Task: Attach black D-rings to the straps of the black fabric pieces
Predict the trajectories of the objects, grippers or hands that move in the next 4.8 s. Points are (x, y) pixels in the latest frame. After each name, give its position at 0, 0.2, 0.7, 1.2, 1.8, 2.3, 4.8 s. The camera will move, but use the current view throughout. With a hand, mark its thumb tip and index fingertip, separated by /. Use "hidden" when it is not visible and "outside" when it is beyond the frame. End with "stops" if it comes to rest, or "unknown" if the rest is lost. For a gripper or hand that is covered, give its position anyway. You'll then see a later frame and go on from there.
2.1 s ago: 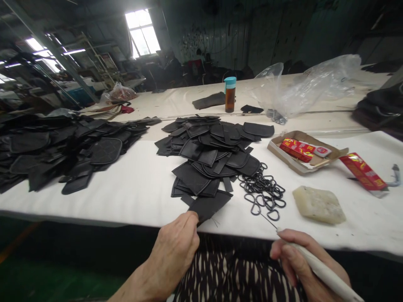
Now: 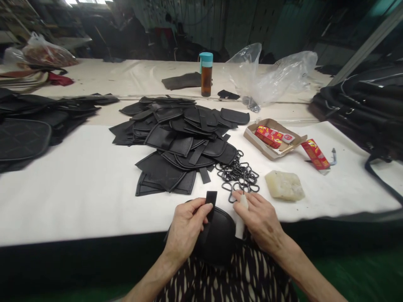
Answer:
black fabric piece with strap: (214, 235) (213, 235) (211, 238) (205, 240) (201, 245) (200, 244) (189, 224)
awl with white wrapped handle: (242, 215) (239, 210) (240, 208) (225, 216) (218, 227) (218, 225) (209, 273)
black D-ring: (232, 198) (230, 198) (224, 191) (210, 194) (205, 207) (205, 206) (187, 244)
left hand: (211, 202)/(210, 217) (212, 203)/(209, 220) (210, 204)/(211, 214) (210, 207)/(215, 213) (207, 206)/(208, 194) (207, 207)/(210, 195) (195, 216)/(207, 228)
right hand: (238, 207)/(233, 209) (239, 205)/(233, 208) (236, 197)/(227, 194) (222, 209)/(212, 209) (214, 216)/(208, 221) (216, 215)/(207, 219) (203, 258)/(194, 265)

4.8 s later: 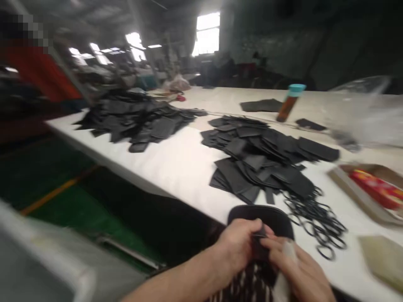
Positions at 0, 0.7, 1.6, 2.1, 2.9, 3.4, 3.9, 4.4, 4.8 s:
black fabric piece with strap: (263, 221) (277, 216) (276, 215) (274, 213) (276, 211) (277, 212) (279, 206) (284, 203) (283, 202)
awl with white wrapped handle: (285, 270) (305, 251) (320, 241) (320, 228) (317, 224) (322, 224) outside outside outside
black D-ring: (259, 236) hidden (280, 225) (274, 225) (273, 221) (275, 225) (277, 216) (284, 215) (283, 215)
left hand: (267, 220)/(277, 236) (277, 213)/(289, 226) (282, 216)/(296, 233) (276, 214)/(281, 226) (277, 213)/(281, 227) (280, 214)/(286, 227) (280, 207)/(280, 215) (287, 209)/(289, 212) (285, 213)/(289, 212)
right hand: (280, 255)/(269, 254) (291, 231)/(294, 232) (303, 224)/(311, 217) (294, 210)/(305, 214) (293, 208)/(304, 211) (296, 209)/(305, 210) outside outside outside

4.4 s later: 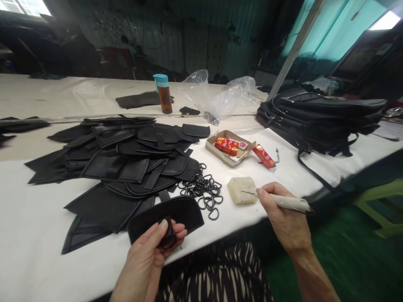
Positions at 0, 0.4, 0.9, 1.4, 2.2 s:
black fabric piece with strap: (166, 218) (165, 218) (165, 219) (161, 229) (157, 231)
awl with white wrapped handle: (283, 201) (271, 192) (267, 193) (262, 208) (212, 226)
black D-ring: (169, 232) (168, 235) (168, 235) (163, 244) (160, 247)
left hand: (170, 223)/(173, 224) (171, 228)/(173, 224) (168, 229)/(172, 225) (165, 231)/(174, 235) (160, 235)/(173, 237)
right hand: (258, 189)/(263, 201) (252, 184)/(258, 196) (250, 185)/(256, 197) (256, 196)/(256, 205) (197, 216)/(198, 235)

